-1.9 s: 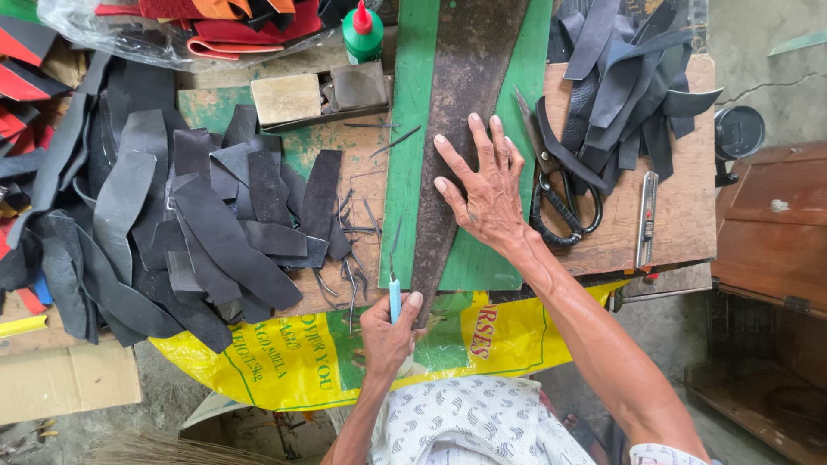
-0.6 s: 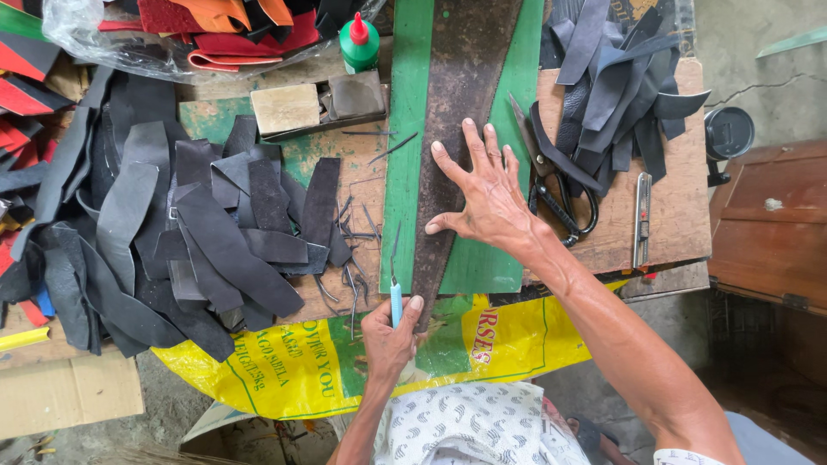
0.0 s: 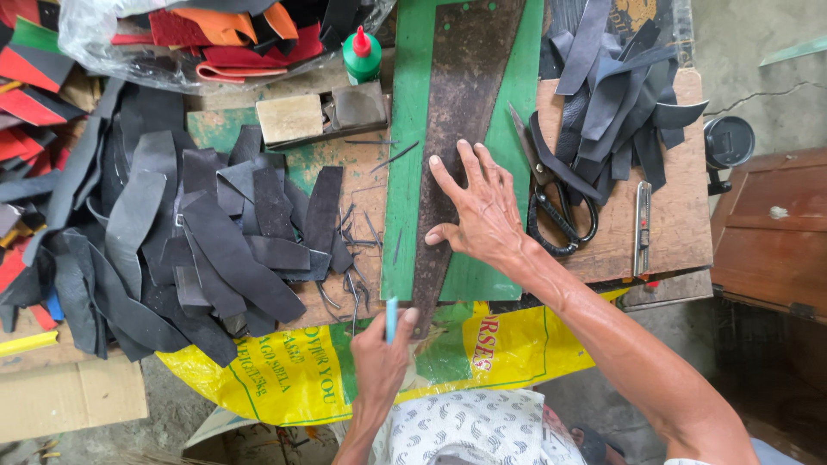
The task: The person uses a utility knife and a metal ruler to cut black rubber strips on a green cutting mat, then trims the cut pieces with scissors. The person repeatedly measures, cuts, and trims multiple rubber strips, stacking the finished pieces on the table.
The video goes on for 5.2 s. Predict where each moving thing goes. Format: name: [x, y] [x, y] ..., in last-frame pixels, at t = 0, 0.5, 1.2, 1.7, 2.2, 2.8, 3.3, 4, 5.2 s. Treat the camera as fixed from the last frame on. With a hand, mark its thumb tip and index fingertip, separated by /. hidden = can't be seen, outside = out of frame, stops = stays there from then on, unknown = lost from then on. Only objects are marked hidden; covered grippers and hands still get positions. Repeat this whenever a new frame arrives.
light blue utility knife: [392, 315] [400, 212] [418, 182] [416, 183] [417, 188] [416, 215] [406, 224] [414, 183] [403, 235]
left hand: [411, 315]/[409, 316] [401, 223]/[399, 205] [417, 190]/[420, 183] [416, 193]/[420, 185] [416, 196]/[417, 196] [413, 228]/[414, 220] [404, 237]/[405, 224] [413, 191]/[414, 183] [400, 250]/[400, 237]

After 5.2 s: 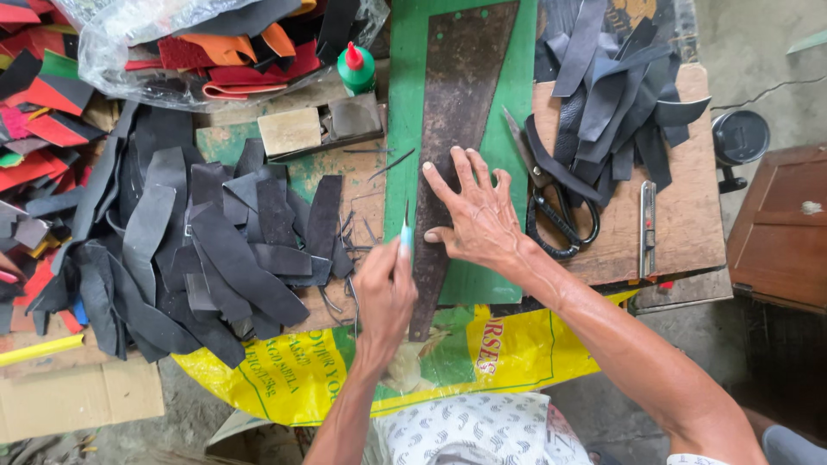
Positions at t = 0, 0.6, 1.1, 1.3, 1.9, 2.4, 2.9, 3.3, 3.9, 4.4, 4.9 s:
light blue utility knife: [406, 238] [414, 191] [416, 188] [415, 191] [408, 265] [410, 196] [412, 195] [411, 190] [409, 265] [402, 210] [335, 210]
left hand: [402, 253]/[403, 240] [414, 196]/[418, 190] [414, 196]/[418, 197] [414, 199]/[418, 199] [404, 276]/[405, 263] [409, 204]/[411, 196] [410, 203]/[410, 195] [411, 199]/[412, 202] [409, 270]/[412, 263] [413, 215]/[406, 222] [348, 209]/[344, 223]

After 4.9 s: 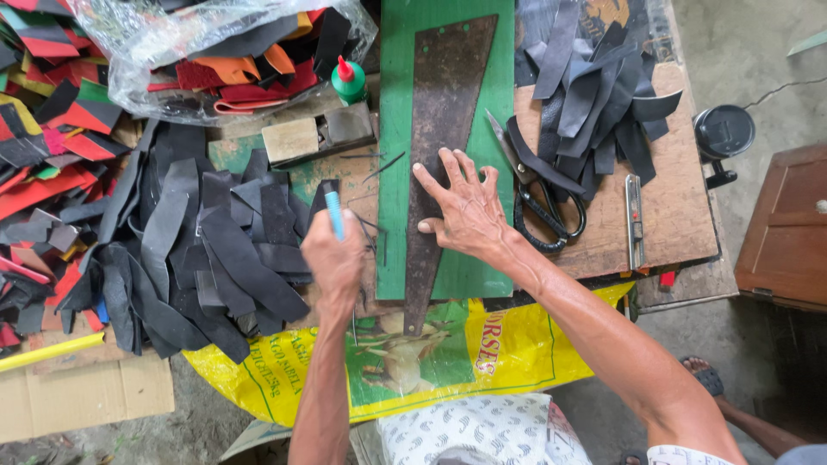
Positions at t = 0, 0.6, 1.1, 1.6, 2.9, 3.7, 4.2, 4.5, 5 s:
rusty saw blade used as a ruler: [441, 142] [441, 140] [438, 139] [420, 158] [435, 147] [437, 137] stops
light blue utility knife: [335, 213] [391, 227] [339, 277] [341, 312] [357, 305] [378, 301] stops
black-handled scissors: [525, 177] [525, 177] [525, 177] [525, 177] [525, 177] [533, 170] [541, 233] [507, 310] [480, 319]
black rubber strip: hidden hidden hidden [423, 230] [537, 258] [448, 275] [452, 269] [454, 268] [447, 261]
left hand: [346, 210]/[343, 225] [399, 226]/[395, 233] [355, 271]/[349, 282] [368, 305]/[362, 306] [374, 298]/[358, 296] [453, 270]/[446, 238] [456, 262]/[447, 223] [461, 262]/[448, 220] [453, 256]/[441, 217]
right hand: [423, 230]/[418, 169] [424, 228]/[419, 168] [426, 227]/[419, 167] [449, 199]/[456, 168] [548, 274]/[548, 263] [554, 223]/[568, 191] [549, 292]/[537, 259] [481, 338]/[497, 336] [464, 355]/[478, 346]

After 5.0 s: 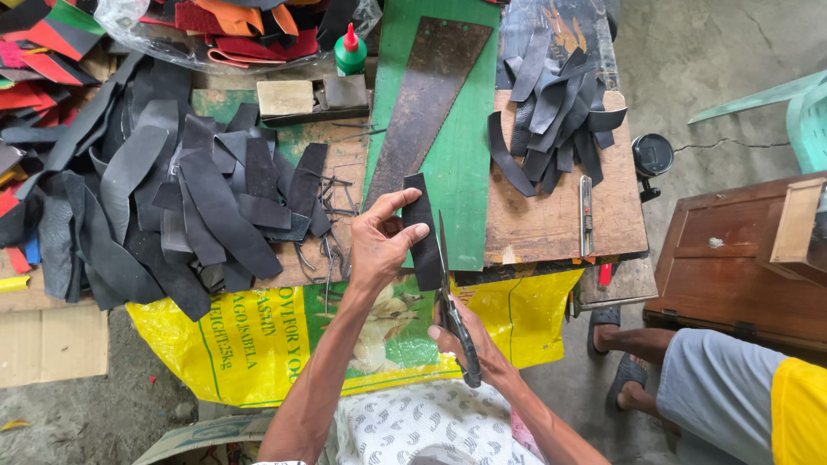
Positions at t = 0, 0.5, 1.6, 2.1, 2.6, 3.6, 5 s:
black-handled scissors: [447, 294] [439, 291] [437, 291] [434, 291] [435, 290] [494, 246] [522, 200]
black rubber strip: [421, 232] [413, 230] [409, 229] [411, 239] [413, 238] [396, 243] [468, 229]
left hand: [426, 232]/[417, 194] [418, 225]/[408, 190] [416, 224]/[403, 188] [415, 224]/[408, 198] [418, 226]/[409, 201] [393, 226]/[386, 206] [451, 238]/[452, 248]
right hand: [430, 331]/[441, 327] [427, 328]/[436, 330] [430, 326]/[442, 333] [419, 321]/[432, 326] [425, 323]/[432, 329] [467, 270]/[484, 275] [466, 228]/[458, 225]

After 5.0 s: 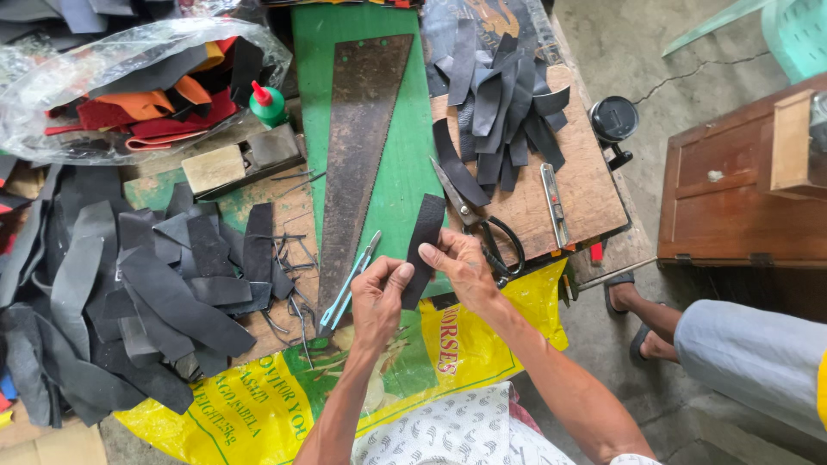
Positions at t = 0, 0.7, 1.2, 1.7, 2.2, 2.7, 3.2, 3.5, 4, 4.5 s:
black-handled scissors: [469, 216] [469, 216] [469, 216] [467, 218] [490, 223] [438, 308] [430, 305] [430, 305] [435, 300] [473, 227]
black rubber strip: [423, 251] [425, 242] [428, 246] [401, 285] [392, 284] [410, 290] [410, 292] [410, 291] [415, 285] [393, 282]
left hand: [409, 264]/[414, 271] [419, 270]/[423, 270] [432, 284]/[434, 290] [407, 260]/[391, 235] [387, 253]/[377, 231] [405, 255]/[396, 231] [405, 260]/[397, 235] [406, 259]/[399, 234] [413, 253]/[406, 228] [384, 254]/[360, 226]
right hand: [422, 248]/[414, 246] [432, 214]/[430, 201] [418, 206]/[421, 205] [493, 239]/[496, 227] [512, 288]/[495, 261] [431, 336]/[439, 332] [423, 323]/[427, 321] [421, 321]/[429, 323] [426, 315]/[429, 322] [467, 258]/[500, 245]

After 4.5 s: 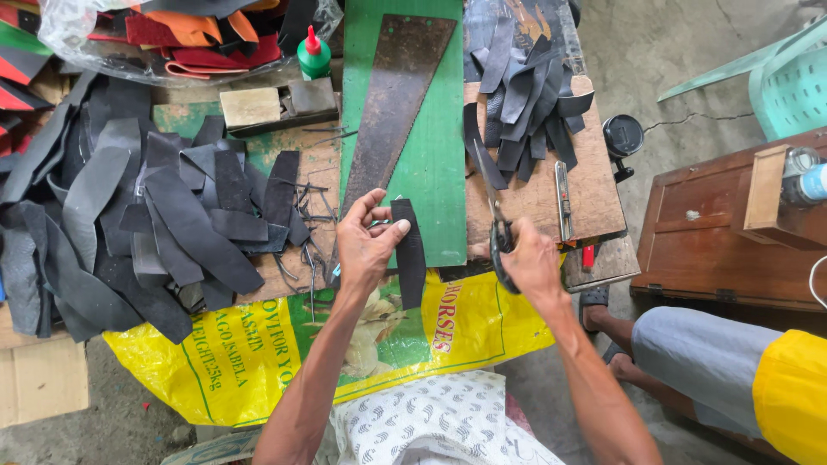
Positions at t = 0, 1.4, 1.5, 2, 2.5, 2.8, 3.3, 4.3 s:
black-handled scissors: [496, 213] [476, 268] [461, 275] [437, 273] [439, 272] [438, 270] [439, 273] [446, 270]
black rubber strip: [410, 253] [406, 197] [409, 201] [414, 200] [421, 202] [419, 204] [420, 207] [426, 222]
left hand: [406, 223]/[387, 194] [416, 205]/[406, 171] [418, 206]/[408, 170] [420, 214]/[410, 176] [420, 215]/[408, 180] [419, 217]/[405, 182] [416, 218]/[406, 186] [427, 231]/[417, 189]
right hand: [480, 246]/[514, 239] [452, 309]/[465, 307] [436, 313]/[450, 308] [416, 300]/[432, 299] [420, 297]/[433, 301] [430, 301]/[435, 302] [432, 306]/[438, 311] [435, 296]/[441, 305]

